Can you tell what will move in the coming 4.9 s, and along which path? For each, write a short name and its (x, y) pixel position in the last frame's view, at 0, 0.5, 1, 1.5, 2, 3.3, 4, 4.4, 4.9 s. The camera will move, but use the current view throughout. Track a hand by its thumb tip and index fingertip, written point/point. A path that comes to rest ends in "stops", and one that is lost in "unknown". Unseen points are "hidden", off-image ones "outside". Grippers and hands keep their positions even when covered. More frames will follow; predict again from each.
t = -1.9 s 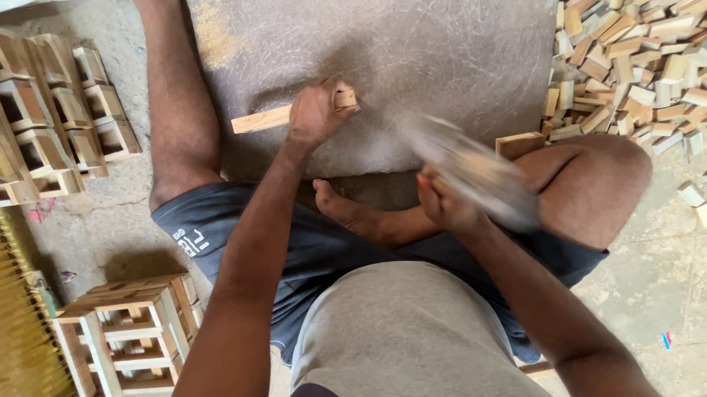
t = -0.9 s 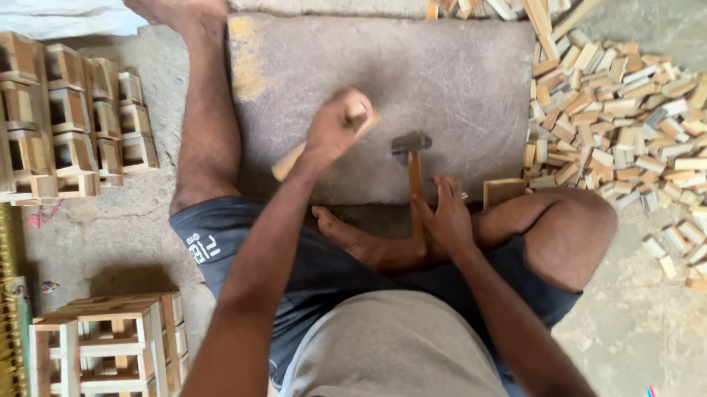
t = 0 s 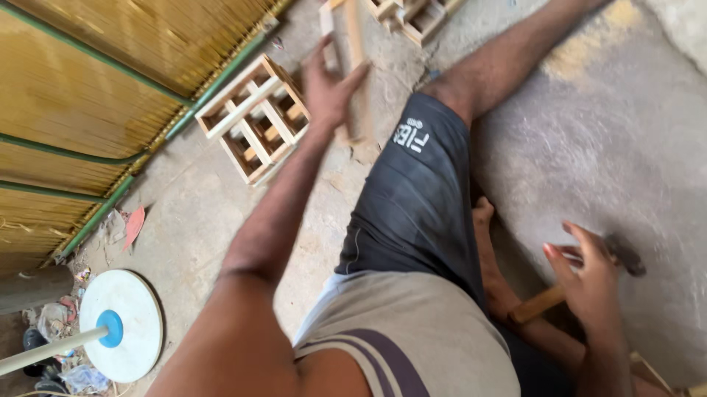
rectangular wooden frame: (348, 68) (259, 104) (248, 114) stops
small wooden block: hidden hidden hidden hidden hidden hidden hidden outside (703, 309)
left hand: (367, 72)/(329, 43) (274, 133)/(248, 87) (294, 115)/(265, 81) (572, 160)/(600, 135) (557, 174)/(575, 155) (517, 86)/(527, 113) (532, 86)/(540, 107) (538, 86)/(548, 106) (534, 84)/(550, 104)
right hand: (546, 244)/(563, 220) (557, 246)/(571, 230) (496, 266)/(507, 251) (502, 268)/(507, 269) outside outside outside outside (694, 300)/(694, 309)

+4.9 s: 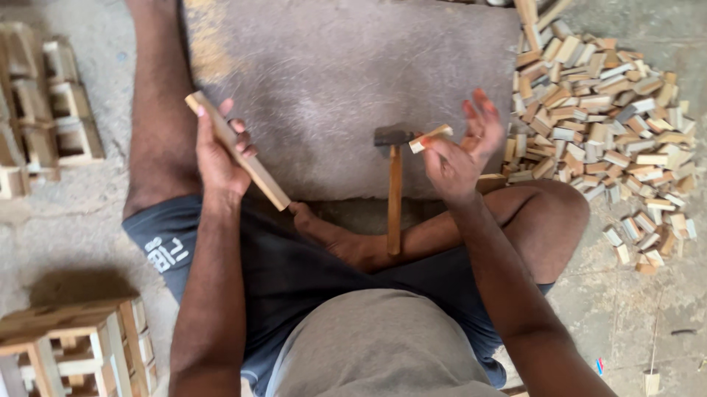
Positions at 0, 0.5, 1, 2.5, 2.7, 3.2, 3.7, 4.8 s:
hammer with wooden handle: (395, 187) (395, 187) (395, 187) (378, 157) (405, 158) (376, 206) stops
long wooden slat: (237, 151) (249, 146) (269, 141) (272, 143) (268, 140) (315, 133) (316, 136) (287, 114)
small wooden block: (431, 138) (352, 154) (324, 131) (322, 136) (316, 117) (265, 117) (269, 125) (253, 120)
left hand: (197, 110)/(229, 104) (207, 105)/(215, 85) (329, 139)/(326, 115) (330, 142)/(325, 128) (309, 128)/(305, 110) (265, 128)/(250, 128) (258, 117)/(245, 108) (330, 106)/(335, 84)
right hand: (426, 133)/(428, 142) (348, 162)/(348, 139) (330, 144)/(332, 125) (390, 182)/(398, 171) (399, 195)/(406, 192) (563, 139)/(563, 138) (558, 145)/(564, 148) (405, 123)/(410, 104)

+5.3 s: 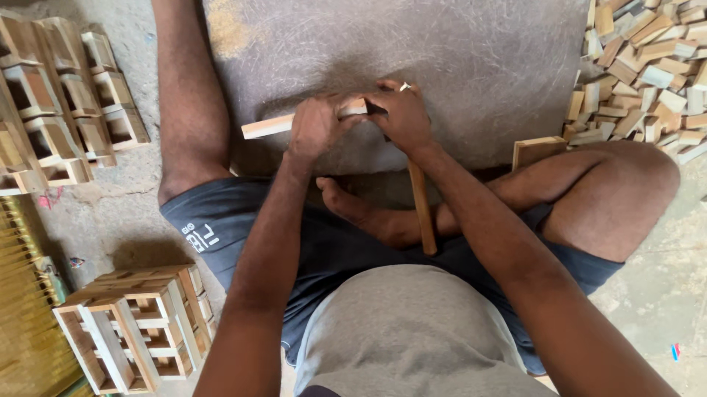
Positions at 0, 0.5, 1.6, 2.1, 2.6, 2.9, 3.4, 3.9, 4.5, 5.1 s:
hammer with wooden handle: (419, 187) (419, 187) (445, 139) (423, 199) (423, 199) (423, 199) (423, 199) (424, 198) (425, 146) (438, 151)
long wooden slat: (304, 119) (315, 120) (308, 124) (318, 109) (322, 101) (315, 113) (315, 113) (333, 120) stops
small wooden block: (363, 110) (372, 109) hidden (378, 96) (383, 99) (381, 100) (371, 102) hidden hidden hidden
long wooden slat: hidden hidden hidden outside outside (440, 41) (308, 101) (322, 112) stops
left hand: (366, 122)/(361, 95) (373, 121)/(370, 99) (368, 123)/(356, 75) (267, 117)/(262, 103) (286, 108)/(268, 83) (284, 75)/(282, 56) (374, 96)/(365, 74) (381, 113)/(375, 90) (382, 110)/(376, 92) (387, 111)/(378, 47)
right hand: (367, 118)/(363, 101) (376, 125)/(373, 102) (427, 167)/(443, 149) (482, 84)/(497, 71) outside (455, 123)/(441, 126) (435, 175)/(436, 161) (406, 192)/(416, 162) (416, 148)/(428, 121) (437, 165)/(445, 145)

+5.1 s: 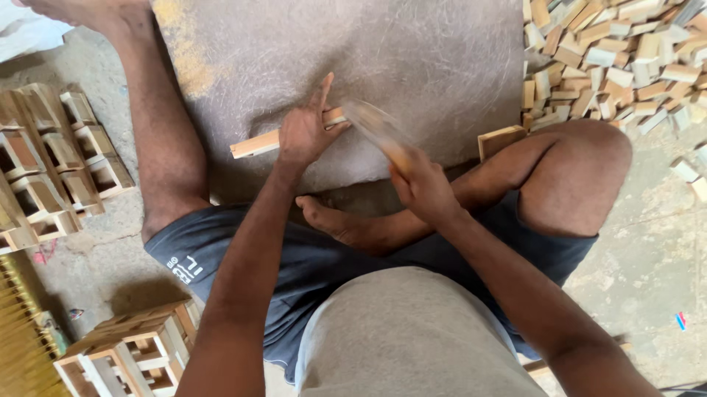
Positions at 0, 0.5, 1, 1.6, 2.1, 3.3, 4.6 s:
hammer with wooden handle: (392, 152) (390, 121) (417, 119) (413, 128) (400, 132) (387, 121) (392, 152)
long wooden slat: (292, 140) (289, 139) (275, 111) (260, 117) (265, 117) (281, 110) (258, 107)
long wooden slat: (288, 132) (289, 129) (280, 127) (270, 125) hidden hidden (268, 116)
left hand: (350, 123)/(329, 67) (348, 127)/(336, 74) (229, 122)/(220, 110) (326, 105)/(319, 88) (328, 99)/(324, 84) (335, 103)/(324, 90) (327, 98)/(329, 76)
right hand: (394, 165)/(398, 146) (391, 147)/(399, 133) (400, 134)/(409, 145) (397, 133)/(403, 146) (384, 134)/(389, 143) (373, 133)/(377, 136) (386, 165)/(399, 153)

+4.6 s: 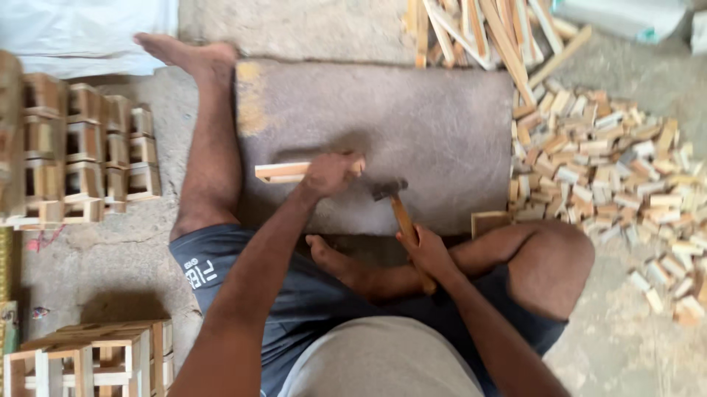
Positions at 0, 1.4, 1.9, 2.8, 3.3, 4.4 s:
hammer with wooden handle: (405, 229) (409, 255) stops
long wooden slat: (309, 170) (95, 390) outside stops
long wooden slat: (312, 179) (125, 381) outside stops
long wooden slat: hidden hidden hidden hidden (460, 154) (291, 213)
left hand: (361, 176)/(366, 161) (116, 393)/(54, 396) (112, 339)/(50, 345) (310, 204)/(306, 185) (326, 206)/(326, 191) (269, 178)/(287, 172)
right hand: (397, 240)/(409, 233) (360, 229)/(359, 218) (342, 272)/(349, 265) (504, 68)/(536, 44) (481, 209)/(459, 214) (610, 156)/(598, 146)

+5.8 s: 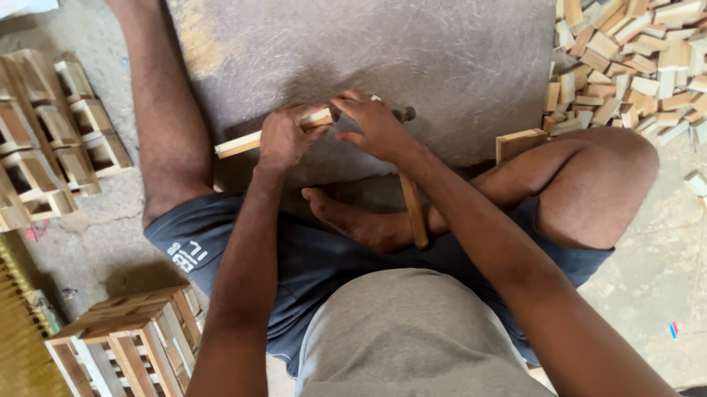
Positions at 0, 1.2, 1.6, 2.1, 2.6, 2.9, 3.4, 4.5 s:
hammer with wooden handle: (407, 179) (409, 175) (402, 188) (402, 188) (402, 188) (402, 188) (402, 188) (381, 111)
long wooden slat: (274, 132) (263, 99) (323, 108) (330, 110) (241, 103) (270, 119) (279, 124) (279, 114)
small wooden block: (329, 116) (193, 40) (267, 102) (262, 120) (254, 148) hidden hidden hidden
small wooden block: hidden hidden (613, 54) (574, 37) (355, 127) (334, 104) (337, 110) hidden
left hand: (327, 128)/(324, 103) (199, 72)/(206, 75) (266, 105)/(252, 102) (321, 101)/(308, 78) (237, 78)/(223, 40) (330, 114)/(321, 88) (336, 121)/(329, 100) (335, 114)/(319, 61)
right hand: (341, 133)/(338, 100) (406, 202)/(416, 183) (583, 65)/(609, 60) (597, 33)/(581, 24) (357, 130)/(355, 112) (335, 119)/(332, 100) (338, 124)/(337, 104) (393, 140)/(401, 129)

